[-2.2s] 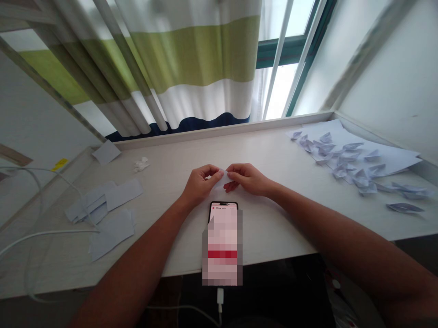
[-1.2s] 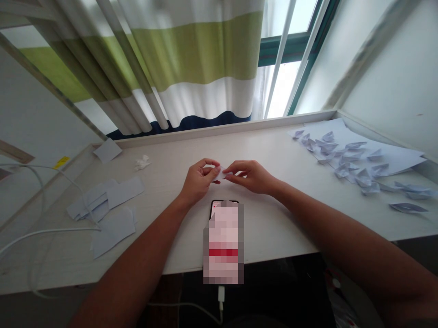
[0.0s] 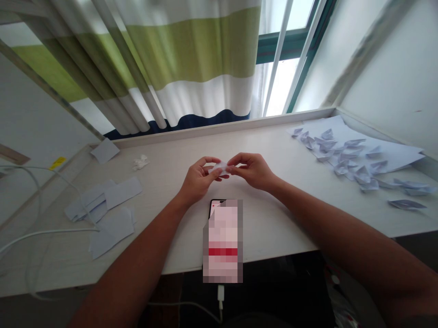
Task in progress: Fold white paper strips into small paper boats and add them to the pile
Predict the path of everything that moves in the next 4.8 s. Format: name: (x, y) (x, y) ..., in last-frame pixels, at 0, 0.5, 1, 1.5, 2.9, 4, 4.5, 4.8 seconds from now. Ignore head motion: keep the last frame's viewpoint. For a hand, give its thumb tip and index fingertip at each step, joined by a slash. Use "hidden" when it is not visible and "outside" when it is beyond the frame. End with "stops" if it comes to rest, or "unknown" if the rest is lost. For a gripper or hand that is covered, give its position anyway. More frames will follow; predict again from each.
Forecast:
small folded white paper boat: (221, 169) (220, 168) (222, 162) (223, 166) (226, 177) (216, 163) stops
left hand: (227, 169)/(222, 163) (229, 168)/(224, 168) (223, 164)/(222, 161) (225, 167)/(219, 160) (230, 173)/(227, 174) (224, 168)/(211, 156) (227, 165)/(223, 170) (227, 165)/(220, 162)

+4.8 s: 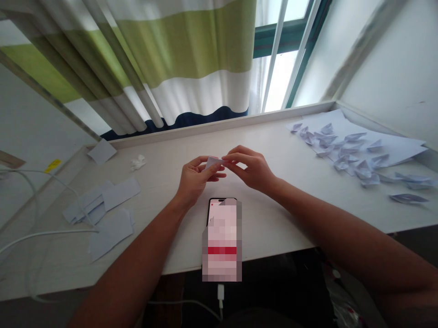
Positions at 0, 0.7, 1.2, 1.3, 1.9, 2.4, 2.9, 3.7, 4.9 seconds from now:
small folded white paper boat: (214, 162) (216, 165) (217, 165) (217, 165) (215, 163) (217, 166) (218, 153) (221, 159) (224, 158)
left hand: (225, 163)/(218, 161) (227, 163)/(214, 166) (225, 167)/(216, 168) (226, 167)/(216, 167) (224, 164)/(213, 165) (226, 167)/(215, 168) (219, 158)/(202, 163) (222, 162)/(211, 162) (219, 159)/(217, 159)
right hand: (223, 164)/(221, 164) (224, 163)/(224, 165) (219, 164)/(230, 162) (218, 166)/(228, 160) (220, 164)/(225, 163) (222, 163)/(224, 166) (225, 156)/(229, 159) (222, 162)/(222, 170) (223, 160)/(222, 167)

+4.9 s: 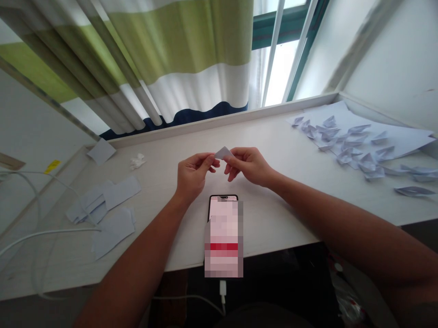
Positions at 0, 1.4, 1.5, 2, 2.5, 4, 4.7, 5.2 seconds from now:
small folded white paper boat: (223, 154) (226, 163) (224, 163) (221, 159) (223, 161) (221, 165) (226, 169) (222, 163)
left hand: (218, 155)/(216, 156) (227, 168)/(222, 168) (228, 168)/(221, 169) (227, 163)/(216, 157) (225, 159)/(221, 156) (232, 171)/(226, 165) (235, 173)/(231, 176) (228, 166)/(220, 161)
right hand: (222, 156)/(222, 164) (223, 158)/(226, 159) (221, 160)/(224, 161) (220, 159)/(227, 152) (222, 161)/(222, 162) (220, 164)/(226, 167) (221, 160)/(230, 170) (220, 166)/(220, 160)

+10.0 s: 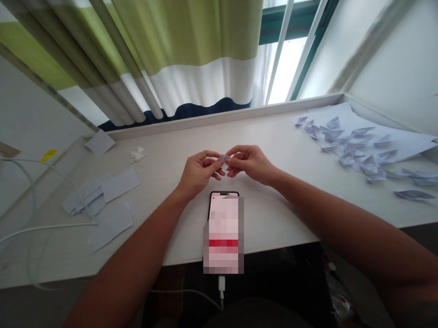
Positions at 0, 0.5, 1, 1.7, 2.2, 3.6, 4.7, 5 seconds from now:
small folded white paper boat: (224, 162) (225, 166) (223, 158) (222, 159) (224, 164) (222, 159) (224, 158) (221, 153)
left hand: (231, 161)/(223, 159) (228, 163)/(220, 162) (225, 152)/(223, 157) (226, 161)/(227, 163) (224, 165)/(229, 163) (221, 157)/(225, 151) (227, 155)/(224, 156) (221, 152)/(218, 152)
right hand: (223, 161)/(224, 160) (226, 165)/(224, 165) (221, 156)/(223, 161) (218, 166)/(223, 166) (225, 168)/(225, 168) (220, 150)/(222, 155) (222, 154)/(225, 159) (224, 150)/(227, 154)

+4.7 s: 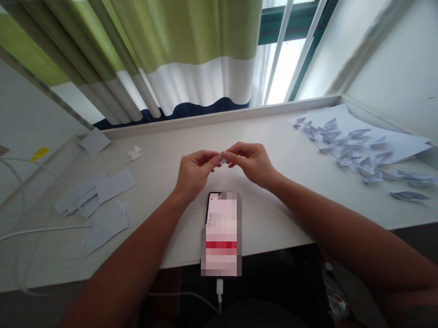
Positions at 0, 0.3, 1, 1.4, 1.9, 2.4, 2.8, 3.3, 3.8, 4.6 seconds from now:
left hand: (226, 156)/(222, 157) (220, 152)/(217, 152) (218, 152)/(213, 155) (224, 159)/(213, 162) (224, 163)/(223, 159) (225, 162)/(221, 160) (227, 161)/(218, 154) (226, 160)/(216, 159) (227, 160)/(218, 159) (230, 156)/(224, 162)
right hand: (220, 155)/(223, 159) (223, 150)/(226, 154) (228, 144)/(233, 150) (228, 147)/(235, 150) (229, 148)/(234, 150) (222, 164)/(228, 158) (222, 162)/(229, 154) (220, 162)/(224, 162) (222, 160)/(228, 160) (223, 156)/(225, 143)

